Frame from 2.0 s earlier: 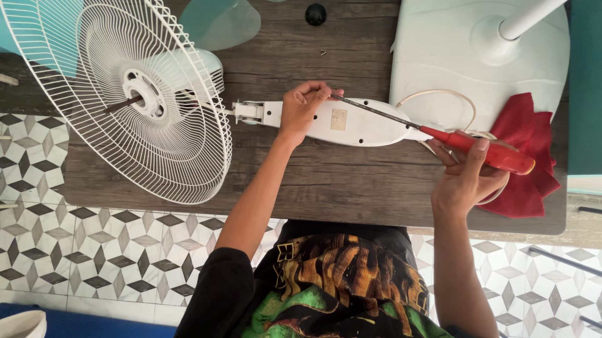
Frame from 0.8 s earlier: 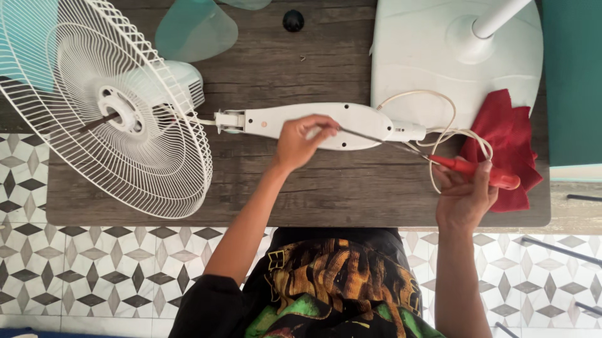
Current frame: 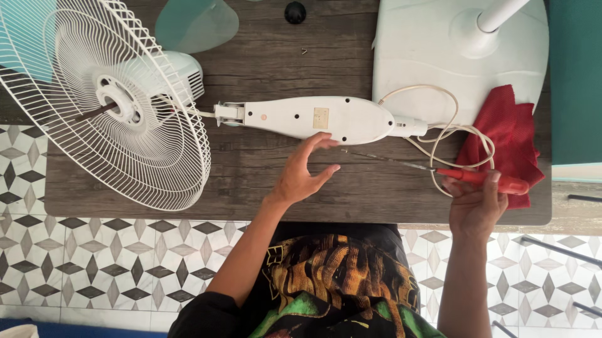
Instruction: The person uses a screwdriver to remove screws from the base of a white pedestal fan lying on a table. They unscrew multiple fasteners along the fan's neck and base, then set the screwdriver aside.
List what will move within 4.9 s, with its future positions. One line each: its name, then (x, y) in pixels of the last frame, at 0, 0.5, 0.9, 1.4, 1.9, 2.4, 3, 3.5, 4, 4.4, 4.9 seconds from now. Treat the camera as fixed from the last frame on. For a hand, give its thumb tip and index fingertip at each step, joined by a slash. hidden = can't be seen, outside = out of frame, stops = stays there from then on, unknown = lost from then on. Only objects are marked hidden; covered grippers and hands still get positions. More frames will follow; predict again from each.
red screwdriver with yellow cap: (457, 174) (476, 158) (467, 151) (442, 157) (395, 152) (386, 155) (359, 150) (382, 197) (386, 166) (397, 161) (392, 198)
small metal screw: (344, 151) (347, 136) (348, 125) (339, 131) hidden hidden hidden hidden hidden hidden hidden
left hand: (342, 170)/(332, 133) (325, 146)/(319, 89) (330, 141)/(321, 91) (330, 141)/(322, 91) (330, 140)/(324, 90) (330, 140)/(323, 92) (328, 143)/(323, 92) (330, 145)/(322, 97) stops
right hand: (499, 173)/(480, 175) (510, 157)/(517, 157) (476, 148)/(508, 139) (427, 156)/(456, 137) (374, 166)/(382, 136) (364, 132)/(387, 129) (328, 177)/(362, 166) (367, 215)/(376, 192) (372, 173)/(395, 158) (360, 179)/(363, 155) (373, 173)/(374, 177)

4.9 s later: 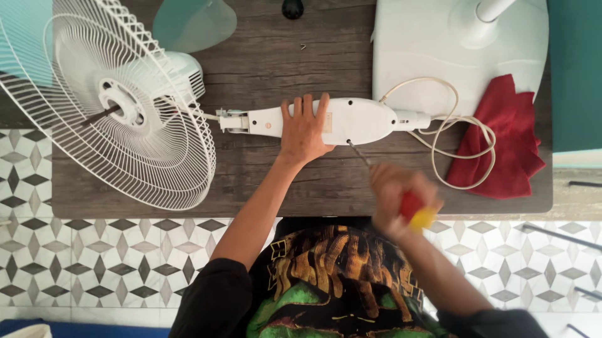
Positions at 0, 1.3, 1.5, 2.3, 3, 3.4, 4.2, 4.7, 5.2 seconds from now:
red screwdriver with yellow cap: (406, 202) (428, 176) (425, 148) (426, 161) (389, 154) (408, 182) (390, 157) (421, 185) (398, 207)
right hand: (386, 176)/(387, 180) (391, 195)/(427, 192) (389, 158)/(423, 165) (414, 162)/(445, 146) (378, 165)/(380, 140) (393, 163)/(419, 173) (365, 181)/(395, 168) (399, 159)/(399, 173) (381, 224)/(401, 199)

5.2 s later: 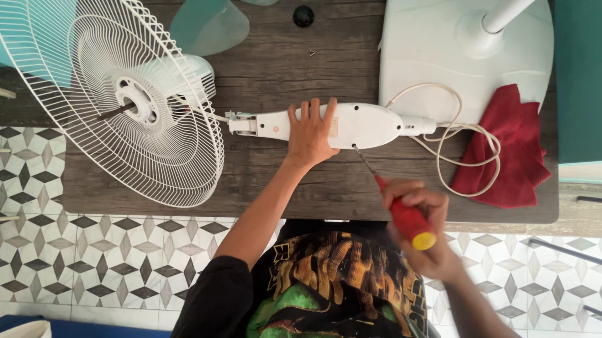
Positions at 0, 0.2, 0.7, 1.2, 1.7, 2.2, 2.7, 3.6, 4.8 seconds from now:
red screwdriver with yellow cap: (401, 211) (411, 201) (411, 180) (404, 192) (376, 162) (415, 182) (410, 181) (408, 181) (414, 162)
right hand: (383, 228)/(404, 203) (401, 211)/(399, 185) (392, 174)/(414, 169) (380, 193)/(391, 180) (349, 189)/(343, 184) (397, 155)/(403, 166) (403, 194)/(400, 167) (381, 200)/(382, 190) (417, 177)/(417, 140)

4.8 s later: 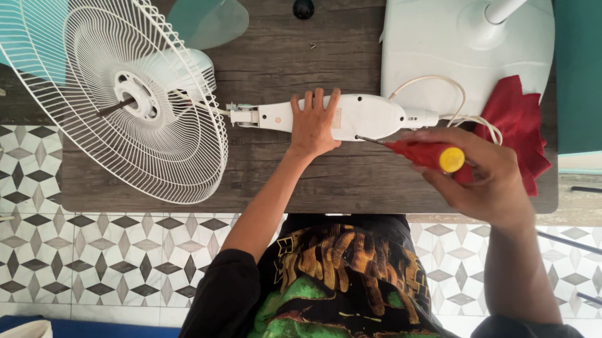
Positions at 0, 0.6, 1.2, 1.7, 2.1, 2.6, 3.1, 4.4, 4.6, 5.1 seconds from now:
red screwdriver with yellow cap: (419, 153) (418, 164) (387, 164) (420, 172) (447, 150) (494, 156) (457, 161) (428, 153) (428, 155) (397, 161)
right hand: (422, 168)/(423, 131) (391, 167)/(418, 150) (360, 153)/(370, 169) (402, 185)/(422, 157) (419, 129)/(462, 134) (496, 137)/(549, 141) (442, 146)/(482, 146) (391, 152)/(418, 141) (394, 163)/(414, 145) (403, 172)/(394, 144)

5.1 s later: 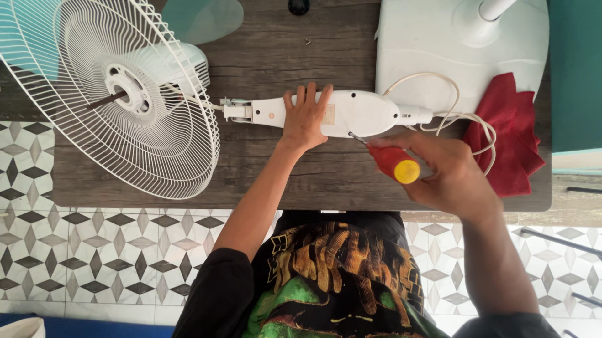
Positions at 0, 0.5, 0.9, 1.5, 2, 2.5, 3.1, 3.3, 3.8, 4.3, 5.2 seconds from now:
red screwdriver with yellow cap: (388, 159) (406, 157) (404, 163) (406, 158) (463, 130) (440, 122) (418, 112) (419, 119) (419, 123) (395, 153) (410, 131)
right hand: (393, 169)/(384, 141) (383, 149)/(416, 148) (389, 178)/(388, 150) (380, 146)/(413, 144) (445, 120)/(489, 112) (413, 118)/(448, 105) (396, 126)/(403, 101) (390, 124)/(409, 107) (394, 100)/(417, 114) (396, 173)/(383, 133) (407, 152)/(381, 125)

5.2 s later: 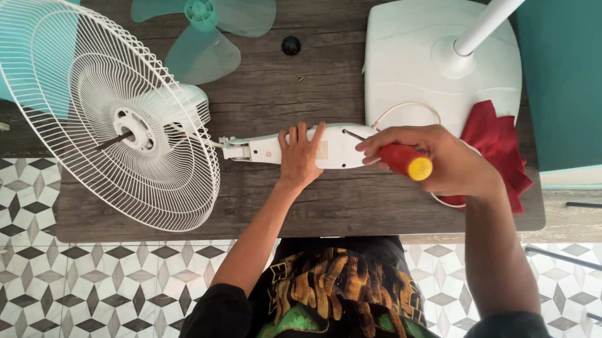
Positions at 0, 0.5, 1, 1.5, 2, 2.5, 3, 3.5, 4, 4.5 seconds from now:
red screwdriver with yellow cap: (393, 156) (405, 156) (383, 151) (398, 148) (395, 139) (497, 170) (490, 195) (471, 202) (481, 204) (480, 190)
right hand: (393, 175)/(365, 151) (374, 141)/(398, 151) (387, 170)/(364, 145) (370, 147)/(393, 147) (373, 122)/(394, 145) (476, 160)/(510, 158) (468, 186)/(496, 187) (447, 203)/(452, 188) (447, 176)/(469, 186) (447, 185)/(458, 173)

